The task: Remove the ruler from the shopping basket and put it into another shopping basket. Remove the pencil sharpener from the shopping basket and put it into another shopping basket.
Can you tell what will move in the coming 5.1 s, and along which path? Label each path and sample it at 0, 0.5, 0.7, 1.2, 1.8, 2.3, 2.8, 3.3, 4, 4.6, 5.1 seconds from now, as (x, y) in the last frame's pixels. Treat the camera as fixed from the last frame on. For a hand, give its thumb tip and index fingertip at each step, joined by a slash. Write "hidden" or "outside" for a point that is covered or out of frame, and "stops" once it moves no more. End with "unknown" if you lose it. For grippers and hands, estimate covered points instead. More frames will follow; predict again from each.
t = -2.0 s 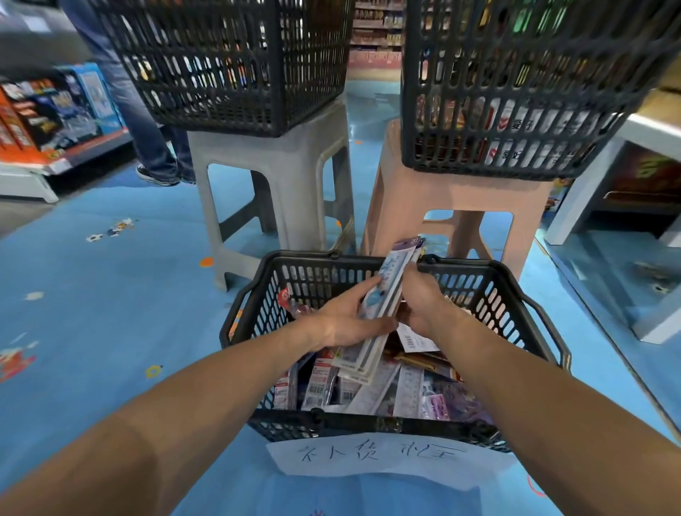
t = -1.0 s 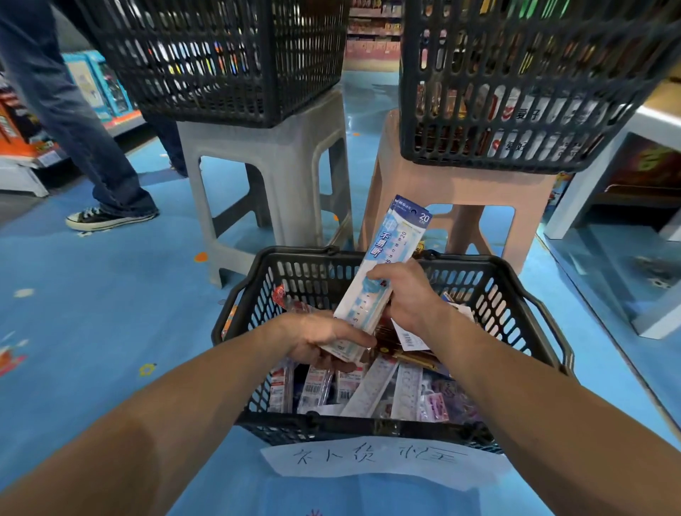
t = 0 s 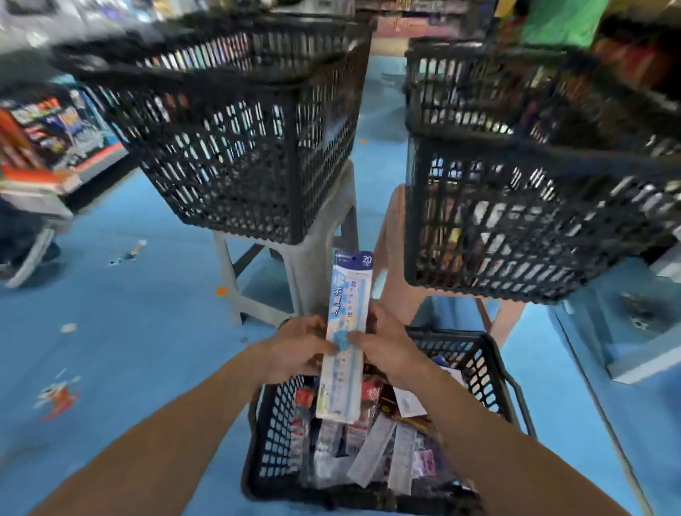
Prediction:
blue and white packaged rulers: (345, 336) (364, 255) (415, 93) outside (448, 202) (434, 225) (451, 187) (445, 185) (445, 185) hidden hidden
pink pencil sharpener packs with white backs: (412, 399) (412, 399) (412, 399) (412, 399) (412, 399) (412, 399) (412, 399) (412, 399) (412, 399) (411, 384) (418, 385)
left hand: (337, 356)/(340, 339) (330, 257)/(347, 250) (356, 52)/(365, 90) outside (449, 180)/(435, 188) (445, 215)/(422, 211) (466, 163)/(455, 163) outside/(464, 7) (349, 385)/(340, 376) (406, 383)/(393, 379) (416, 389)/(409, 373)
right hand: (345, 339)/(348, 316) (375, 202)/(360, 142) outside outside (465, 171)/(467, 178) (453, 198)/(456, 207) (491, 144)/(496, 144) outside (418, 442)/(426, 393) (423, 398)/(429, 360) (427, 397)/(438, 361)

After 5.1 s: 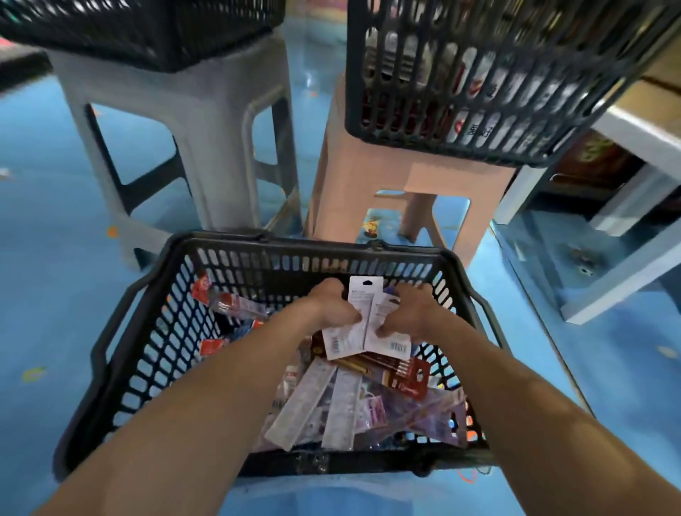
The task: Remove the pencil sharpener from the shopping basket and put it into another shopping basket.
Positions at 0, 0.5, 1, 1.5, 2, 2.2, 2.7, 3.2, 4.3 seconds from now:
pink pencil sharpener packs with white backs: (366, 319) (318, 279) (301, 271) (294, 258) (308, 258) (303, 261) (288, 235) (336, 231) (357, 283)
dark red pack of pencils: (385, 368) (385, 368) (385, 368) (385, 368) (385, 368) (385, 368) (385, 368) (385, 368) (367, 360)
left hand: (363, 321)/(355, 307) (300, 269)/(303, 262) (292, 257)/(299, 250) (263, 238)/(267, 230) (282, 233)/(313, 260) (311, 241)/(325, 263) (311, 271)/(297, 234) (314, 228)/(325, 211) (362, 287)/(365, 287)
right hand: (376, 331)/(391, 292) (342, 284)/(339, 270) (309, 266)/(310, 259) (306, 258)/(308, 248) (315, 242)/(316, 236) (303, 240)/(312, 234) (267, 233)/(276, 231) (327, 219)/(316, 235) (379, 388)/(394, 355)

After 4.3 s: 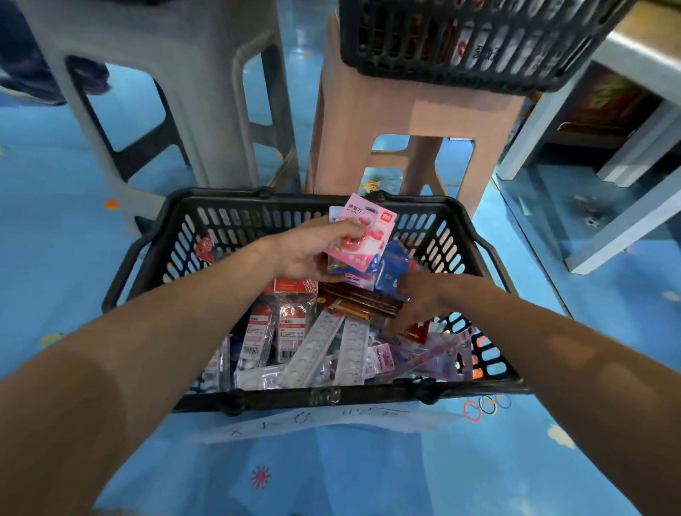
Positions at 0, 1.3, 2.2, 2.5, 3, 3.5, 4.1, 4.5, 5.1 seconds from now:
pink pencil sharpener packs with white backs: (360, 234) (347, 242) (354, 236) (342, 232) (320, 226) (323, 229) (329, 235) (328, 234) (316, 225)
dark red pack of pencils: (372, 307) (375, 265) hidden hidden (348, 270) stops
pale purple stationery packet: hidden (418, 350) (418, 350) (418, 350) (418, 350) (418, 350) hidden hidden (399, 292)
left hand: (365, 236)/(368, 236) (354, 249)/(347, 239) (365, 253)/(355, 230) (353, 258)/(361, 238) (333, 251)/(326, 219) (330, 252)/(333, 229) (334, 260)/(340, 241) (332, 259)/(336, 236) (322, 251)/(329, 225)
right hand: (386, 334)/(400, 305) (395, 279)/(405, 289) (367, 235)/(357, 233) (363, 229)/(357, 211) (403, 298)/(391, 287) (396, 311)/(372, 305) (420, 311)/(415, 306) (411, 303)/(416, 302) (422, 254)/(408, 255)

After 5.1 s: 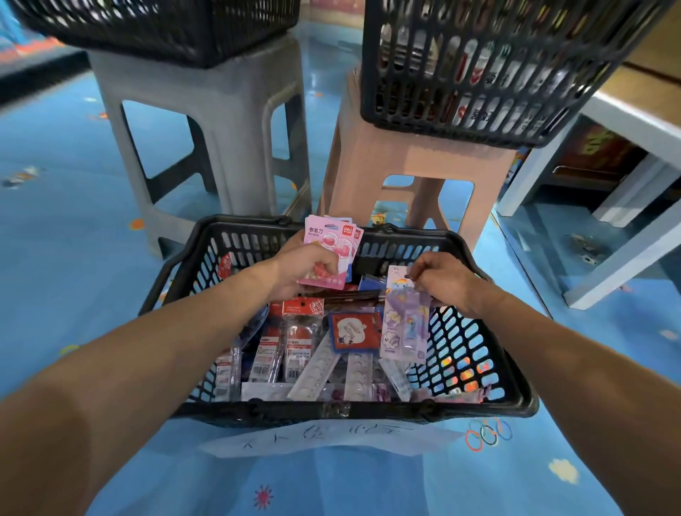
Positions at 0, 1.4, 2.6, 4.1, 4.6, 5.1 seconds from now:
pink pencil sharpener packs with white backs: (330, 252) (337, 247) (252, 103) outside (460, 27) (465, 57)
pale purple stationery packet: (404, 317) (415, 372) hidden hidden hidden hidden
left hand: (335, 276)/(341, 253) (345, 267)/(358, 251) (246, 112)/(282, 131) outside (477, 21)/(468, 30) (472, 61)/(457, 65)
right hand: (426, 283)/(413, 283) (336, 229)/(340, 225) (228, 60)/(229, 46) outside (475, 6)/(456, 10) (476, 34)/(464, 22)

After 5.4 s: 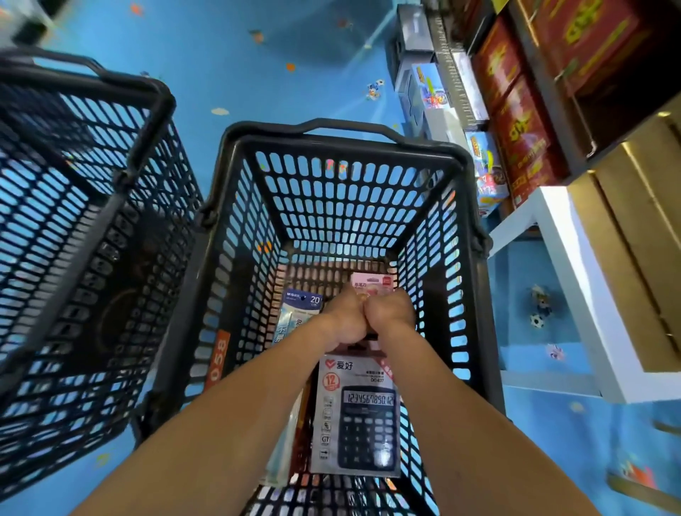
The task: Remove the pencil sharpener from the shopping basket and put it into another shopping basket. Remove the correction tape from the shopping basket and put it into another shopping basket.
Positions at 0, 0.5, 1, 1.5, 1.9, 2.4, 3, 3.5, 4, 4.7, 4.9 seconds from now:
clear correction tape packs with red tops: (230, 504) (230, 504) (230, 504) (230, 504) (230, 504) (242, 485) (248, 479) (233, 480) (228, 477) (235, 472) (231, 471)
left hand: (374, 320)/(368, 303) (345, 354)/(344, 307) outside outside outside (217, 495)/(212, 487) (212, 486)/(205, 480) (231, 474)/(224, 476) (222, 480)/(234, 473) (230, 481)/(233, 462) (216, 476)/(220, 480)
right hand: (370, 294)/(375, 293) (356, 331)/(363, 309) outside outside outside/(255, 510) (244, 486)/(246, 477) (247, 475)/(250, 478) (230, 467)/(233, 461) (225, 479)/(230, 470) (234, 473)/(232, 464) (238, 464)/(234, 460)

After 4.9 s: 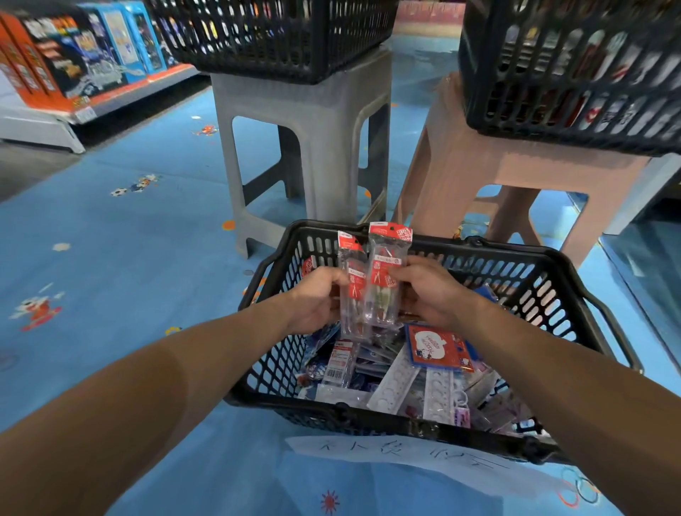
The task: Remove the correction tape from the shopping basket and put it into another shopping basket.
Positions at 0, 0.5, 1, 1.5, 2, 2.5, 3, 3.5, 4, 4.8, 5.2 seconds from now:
clear correction tape packs with red tops: (373, 280) (383, 289) (400, 295) (381, 287) (393, 297) (402, 294) (413, 281) (382, 282) (374, 298) (374, 305) (372, 293)
left hand: (351, 287)/(358, 287) (367, 299)/(371, 306) (345, 373)/(334, 366) (360, 319)/(369, 307) (341, 306)/(341, 307) (328, 279)/(338, 299) (353, 270)/(355, 287) (360, 242)/(383, 264) (338, 255)/(359, 278) (357, 289)/(366, 295) (357, 268)/(371, 290)
right hand: (385, 272)/(377, 270) (378, 292)/(376, 291) (389, 302)/(391, 296) (389, 291)/(377, 288) (389, 305)/(383, 296) (394, 304)/(400, 290) (401, 294)/(411, 279) (370, 289)/(383, 274) (367, 296)/(380, 285) (357, 302)/(374, 281) (348, 331)/(379, 277)

